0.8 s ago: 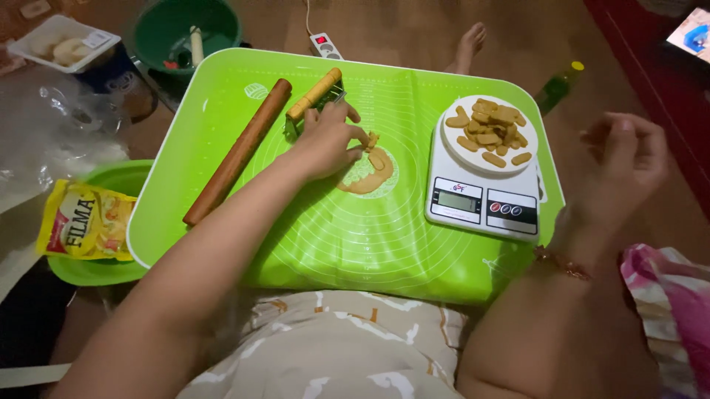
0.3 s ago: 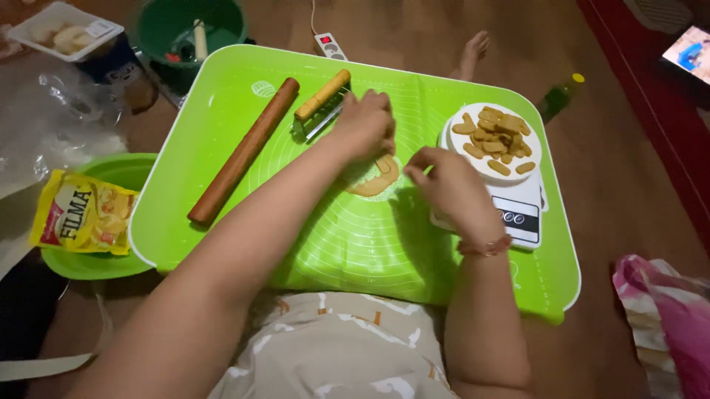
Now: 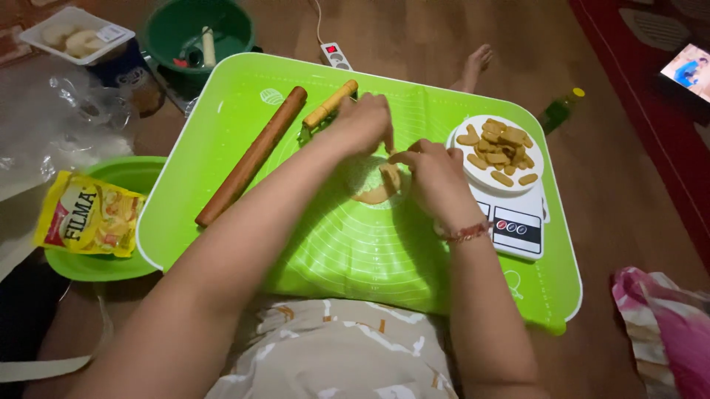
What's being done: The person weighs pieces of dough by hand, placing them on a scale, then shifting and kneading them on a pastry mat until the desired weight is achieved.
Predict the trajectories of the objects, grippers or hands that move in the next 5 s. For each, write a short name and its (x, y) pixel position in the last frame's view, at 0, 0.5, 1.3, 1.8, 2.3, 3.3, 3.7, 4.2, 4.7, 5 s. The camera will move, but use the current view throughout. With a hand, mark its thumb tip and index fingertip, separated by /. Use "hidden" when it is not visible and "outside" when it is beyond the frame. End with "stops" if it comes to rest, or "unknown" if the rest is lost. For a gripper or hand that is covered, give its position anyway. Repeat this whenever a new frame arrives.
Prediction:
small oblong dough piece: (388, 172) (388, 172) (388, 172) (388, 172) (388, 172) (388, 172) hidden hidden hidden (472, 135)
small dough scrap: (389, 144) (369, 151) (333, 162) (330, 146) (329, 146) hidden hidden hidden hidden hidden
left hand: (376, 148)/(386, 144) (362, 169)/(370, 164) (332, 157)/(340, 144) (337, 156)/(337, 144) (340, 155)/(338, 144) (339, 153)/(336, 144) stops
right hand: (412, 179)/(392, 164) (403, 177)/(397, 167) (405, 174)/(395, 166) (410, 186)/(408, 184) (397, 193)/(405, 185) (406, 215)/(404, 153) (386, 175)/(389, 168) (372, 174)/(379, 165) (376, 169)/(376, 148) (463, 146)/(467, 125)

